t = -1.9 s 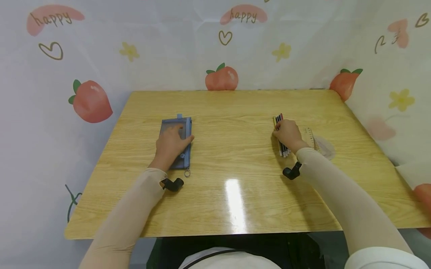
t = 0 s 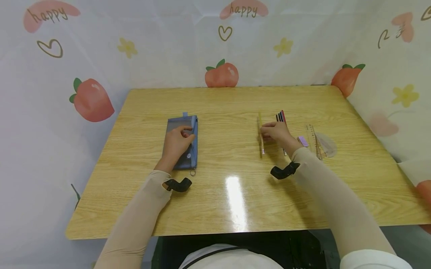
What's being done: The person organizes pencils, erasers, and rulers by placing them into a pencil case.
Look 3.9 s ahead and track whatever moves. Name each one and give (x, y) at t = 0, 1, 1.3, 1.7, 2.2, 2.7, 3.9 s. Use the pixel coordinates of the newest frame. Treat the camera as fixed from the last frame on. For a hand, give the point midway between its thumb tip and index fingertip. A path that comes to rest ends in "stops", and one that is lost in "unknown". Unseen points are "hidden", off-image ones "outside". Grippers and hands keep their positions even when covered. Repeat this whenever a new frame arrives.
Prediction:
blue mesh pencil case: (181, 143) (190, 141) (192, 141) (195, 140) (198, 141) (201, 141) (205, 142)
yellow pencil: (261, 133) (247, 135) (244, 136) (240, 137) (236, 139) (231, 141) (225, 142)
left hand: (190, 132) (195, 130) (198, 130) (201, 129) (205, 130) (208, 130) (213, 131)
right hand: (260, 127) (246, 130) (243, 131) (239, 132) (234, 134) (230, 135) (224, 136)

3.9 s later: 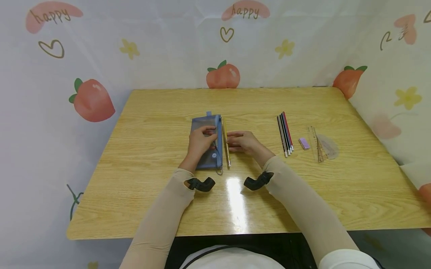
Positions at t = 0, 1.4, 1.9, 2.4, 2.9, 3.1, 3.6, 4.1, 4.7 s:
right hand: (225, 137) (220, 136) (219, 136) (221, 136) (261, 125) (272, 124) (282, 129) (281, 130) (276, 133)

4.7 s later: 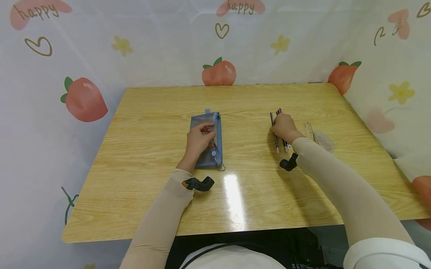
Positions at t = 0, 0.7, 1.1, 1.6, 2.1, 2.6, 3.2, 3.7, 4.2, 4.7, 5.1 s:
blue and white patterned pencil: (275, 133) (272, 133) (267, 134) (261, 134) (255, 133) (249, 135) (242, 136) (237, 137) (234, 137) (231, 137) (230, 138)
right hand: (273, 130) (269, 126) (265, 126) (260, 127) (255, 127) (248, 129) (240, 129) (235, 130) (232, 131) (229, 131) (227, 131)

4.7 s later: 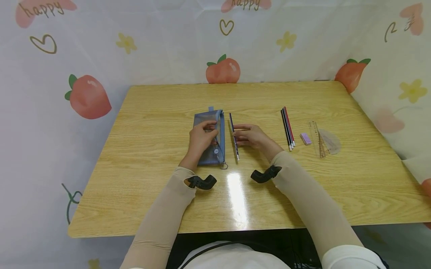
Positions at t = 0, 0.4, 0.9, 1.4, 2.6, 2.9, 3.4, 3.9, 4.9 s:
blue and white patterned pencil: (234, 136) (233, 136) (229, 137) (228, 138) (222, 138) hidden hidden hidden hidden
right hand: (232, 130) (230, 130) (227, 131) (225, 131) (220, 132) (222, 132) (260, 118) (282, 118) (279, 120)

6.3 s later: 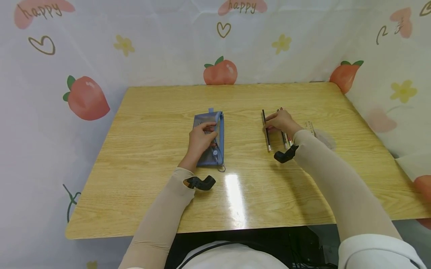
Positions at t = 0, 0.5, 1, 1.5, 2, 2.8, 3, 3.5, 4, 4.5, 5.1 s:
black pencil: (266, 130) (254, 133) (243, 137) (235, 140) (229, 141) (223, 141) (222, 140) hidden hidden hidden hidden
right hand: (264, 122) (251, 124) (239, 129) (231, 131) (225, 133) (220, 129) (220, 130) (218, 131) (245, 122) (279, 118) (277, 120)

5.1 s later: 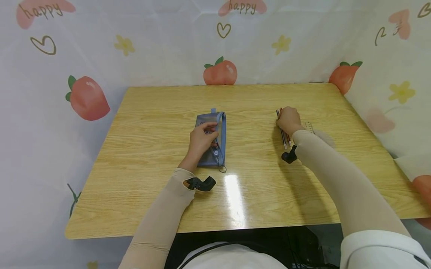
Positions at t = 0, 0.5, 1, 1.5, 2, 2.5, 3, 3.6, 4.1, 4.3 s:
dark blue pencil: (281, 130) (280, 129) (280, 129) (275, 128) (265, 128) (257, 129) (247, 133) (236, 136) (230, 137) (228, 137)
right hand: (277, 120) (280, 122) (275, 125) (272, 118) (263, 119) (254, 121) (244, 124) (232, 127) (226, 130) (225, 130)

